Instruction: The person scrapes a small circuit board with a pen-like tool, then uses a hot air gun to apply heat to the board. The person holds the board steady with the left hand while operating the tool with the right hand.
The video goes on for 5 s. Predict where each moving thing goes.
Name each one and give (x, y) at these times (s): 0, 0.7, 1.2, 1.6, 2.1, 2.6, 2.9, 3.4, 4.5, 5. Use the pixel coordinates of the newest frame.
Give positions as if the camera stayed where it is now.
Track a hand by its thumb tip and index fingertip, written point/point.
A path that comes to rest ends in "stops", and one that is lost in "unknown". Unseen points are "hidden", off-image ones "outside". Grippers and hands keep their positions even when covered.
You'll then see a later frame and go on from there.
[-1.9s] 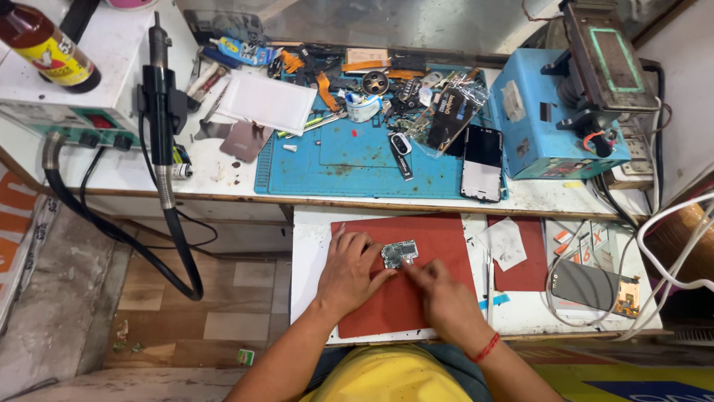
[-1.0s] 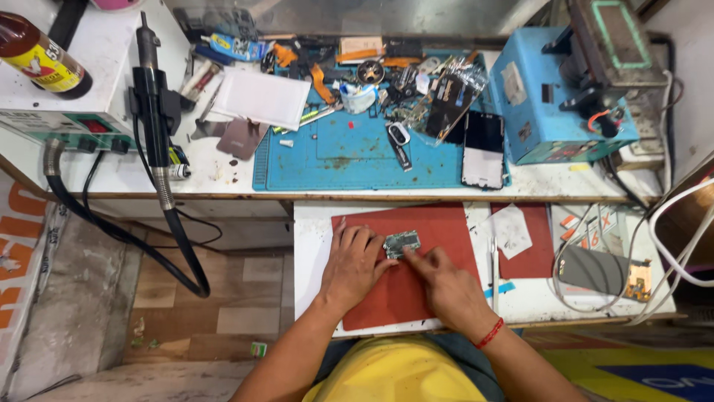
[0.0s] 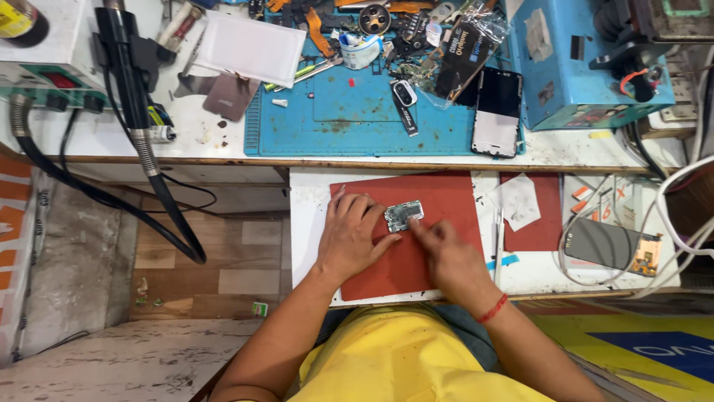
small cleaning brush: (409, 221) (418, 201) (418, 200) (399, 226) (405, 220) (399, 225) (404, 224) (406, 221) (409, 217) (411, 215)
right hand: (434, 249)/(412, 218) (437, 237)/(422, 207) (440, 238)/(423, 204) (427, 252)/(402, 224) (438, 251)/(411, 217) (430, 252)/(403, 222) (436, 252)/(408, 221) (430, 248)/(408, 218) (435, 243)/(411, 214) (435, 243)/(412, 212)

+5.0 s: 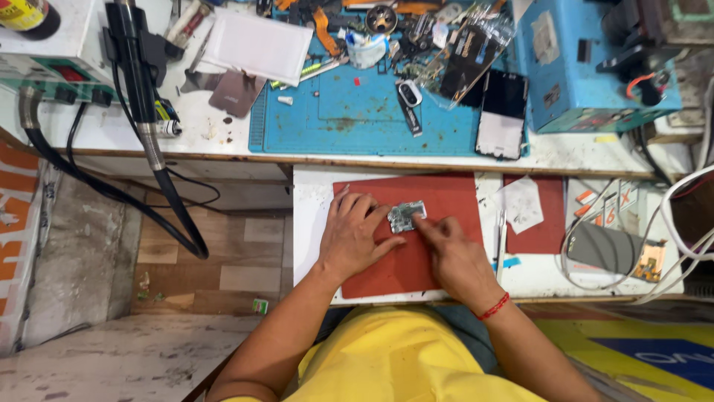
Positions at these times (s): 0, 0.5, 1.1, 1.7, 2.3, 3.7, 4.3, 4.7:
small cleaning brush: (413, 217) (415, 212) (401, 228) (417, 207) (409, 222) (409, 217) (415, 209) (411, 215)
right hand: (436, 246)/(415, 214) (440, 245)/(418, 214) (428, 254)/(405, 226) (438, 240)/(420, 210) (435, 250)/(409, 219) (434, 244)/(408, 216) stops

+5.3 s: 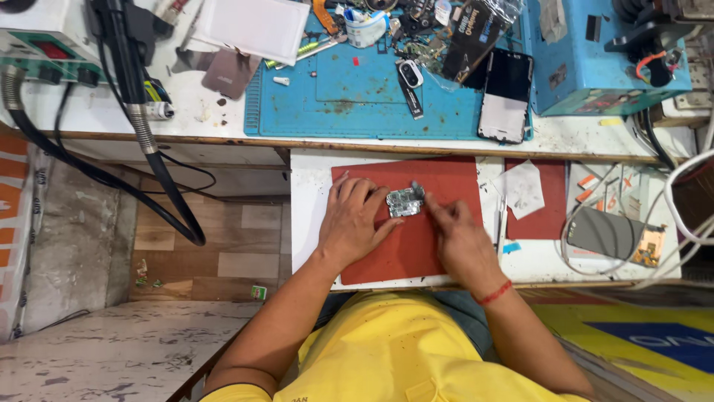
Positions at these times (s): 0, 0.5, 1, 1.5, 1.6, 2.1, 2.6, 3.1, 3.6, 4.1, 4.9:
small cleaning brush: (424, 194) (421, 189) (419, 189) (418, 192) (410, 207) (415, 202) (418, 196) (418, 198) (411, 198) (412, 197) (408, 212)
right hand: (440, 228)/(426, 198) (438, 223)/(424, 195) (438, 225)/(423, 195) (440, 228)/(423, 198) (439, 237)/(412, 205) (440, 233)/(416, 200) (440, 229)/(420, 198) (441, 229)/(419, 201) (435, 229)/(414, 200) (432, 227)/(414, 200) (437, 238)/(411, 209)

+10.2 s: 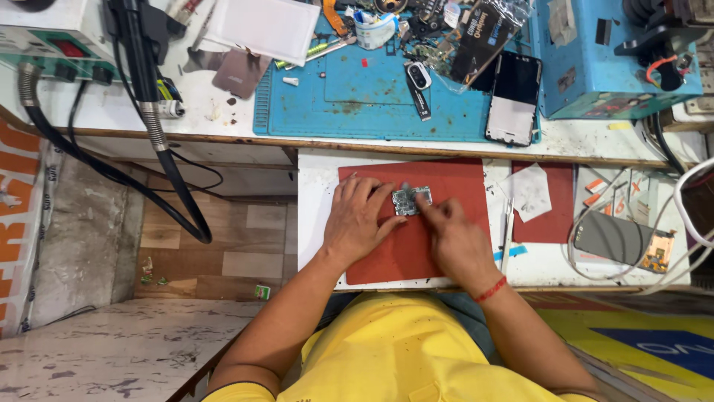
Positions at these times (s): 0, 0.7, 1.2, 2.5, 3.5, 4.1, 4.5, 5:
small cleaning brush: (415, 197) (419, 192) (428, 188) (424, 197) (410, 205) (414, 197) (413, 203) (410, 212)
left hand: (403, 222)/(390, 187) (403, 222)/(401, 185) (403, 221)/(392, 191) (406, 217)/(381, 175) (402, 221)/(390, 189) stops
right hand: (436, 228)/(417, 200) (440, 226)/(424, 196) (447, 225)/(430, 193) (444, 230)/(426, 200) (438, 232)/(412, 203) (435, 230)/(415, 198) (439, 231)/(416, 201) (438, 235)/(413, 207)

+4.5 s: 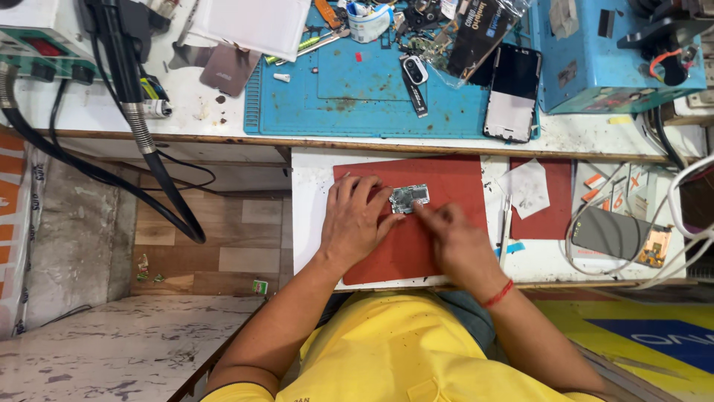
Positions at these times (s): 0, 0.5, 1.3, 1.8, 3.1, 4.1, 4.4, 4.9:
small cleaning brush: (413, 204) (410, 213) (412, 205) (416, 207) (421, 190) (418, 191) (418, 190) (429, 188)
right hand: (439, 232)/(415, 202) (437, 237)/(413, 208) (437, 230)/(415, 201) (445, 245)/(421, 206) (448, 224)/(425, 195) (440, 225)/(422, 194) (440, 227)/(422, 194) (451, 221)/(433, 192)

